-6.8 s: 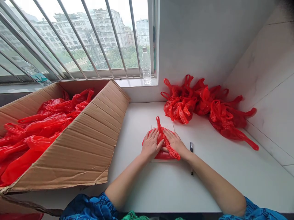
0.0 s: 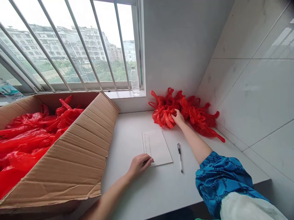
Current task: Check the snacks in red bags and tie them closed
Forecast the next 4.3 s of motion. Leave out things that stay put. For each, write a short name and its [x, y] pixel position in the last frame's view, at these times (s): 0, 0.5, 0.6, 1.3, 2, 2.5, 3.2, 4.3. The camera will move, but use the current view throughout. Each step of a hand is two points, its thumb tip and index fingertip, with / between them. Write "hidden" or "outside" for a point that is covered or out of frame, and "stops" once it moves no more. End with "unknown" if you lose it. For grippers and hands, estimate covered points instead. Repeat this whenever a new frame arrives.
red plastic snack bag: [169, 118] [167, 118] [166, 119] [162, 158] [166, 142] [157, 155] [151, 150] [154, 147]
left hand: [153, 159]/[154, 164] [152, 158]/[153, 163] [153, 158]/[153, 164] [146, 139]/[147, 137] [138, 139]/[136, 135] [154, 147]/[157, 142] [142, 142]/[144, 138] [138, 139]/[140, 140]
right hand: [176, 110]/[174, 110] [171, 116]/[172, 114] [169, 117]/[170, 115] [169, 128]/[163, 136] [170, 134]/[169, 131] [158, 146]/[156, 139] [162, 144]/[164, 144] [170, 137]/[171, 139]

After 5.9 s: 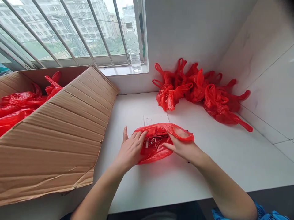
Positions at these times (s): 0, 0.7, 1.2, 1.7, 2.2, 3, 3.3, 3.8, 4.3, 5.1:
dark red snack packet with white print and pale edge: [153, 143] [154, 141] [156, 140] [156, 139] [158, 131] [164, 128] [163, 128] [160, 131] hidden hidden
red snack packet with white characters: hidden hidden hidden hidden hidden [153, 139] [153, 139] [153, 139] [150, 130] [152, 134]
left hand: [144, 150]/[148, 138] [152, 141]/[153, 138] [150, 135]/[150, 141] [147, 134]/[146, 141] [152, 137]/[150, 132] [144, 137]/[142, 138] [146, 141]/[141, 141] [144, 137]/[141, 138] [142, 130]/[145, 129] [150, 134]/[142, 142]

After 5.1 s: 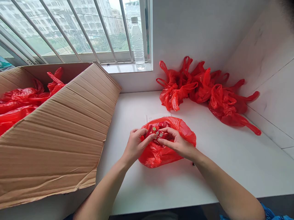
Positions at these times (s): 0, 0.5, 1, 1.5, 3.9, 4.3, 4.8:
red snack packet with white characters: [157, 134] [159, 137] [161, 138] [162, 139] hidden hidden hidden
red snack packet with black label: hidden hidden hidden hidden [160, 135] [157, 135] [156, 143]
left hand: [154, 134]/[146, 142] [155, 136]/[154, 130] [156, 137]/[153, 143] [155, 137]/[153, 144] [153, 137]/[151, 137] [153, 138]/[153, 138] [150, 145]/[153, 137]
right hand: [159, 140]/[157, 132] [158, 141]/[156, 138] [166, 130]/[161, 133] [165, 130]/[165, 136] unknown

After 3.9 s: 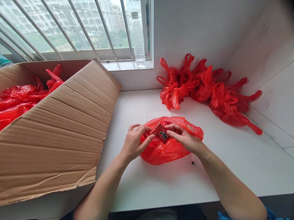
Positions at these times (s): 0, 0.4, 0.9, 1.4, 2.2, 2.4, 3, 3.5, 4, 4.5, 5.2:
red plastic snack bag: [166, 142] [167, 142] [167, 143] [171, 142] [167, 142] [165, 134] [160, 134] [158, 129] [158, 125] [158, 129] [158, 130]
red snack packet with black label: [160, 133] [157, 134] [156, 141] hidden hidden hidden hidden hidden hidden hidden hidden
left hand: [153, 135]/[151, 136] [153, 136]/[153, 137] [150, 143]/[153, 135] [161, 148]/[156, 145] [183, 106]/[180, 97] [171, 110]/[160, 77] [155, 101]/[161, 96] [144, 99]/[146, 100] [142, 101]/[137, 93] [160, 122]/[158, 113] [160, 124]/[158, 118]

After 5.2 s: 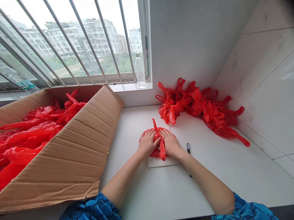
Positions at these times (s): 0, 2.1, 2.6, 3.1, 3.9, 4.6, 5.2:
red plastic snack bag: [159, 144] hidden [54, 108] stops
red plastic snack bag: [170, 111] [170, 111] [170, 111] [170, 111] [166, 130] [160, 154] [159, 151]
right hand: [158, 146]/[158, 132] [153, 171]/[155, 176] [155, 165]/[157, 168] [178, 113]/[178, 109] [173, 125]/[167, 121] [167, 143]/[164, 135] [172, 156]/[175, 160]

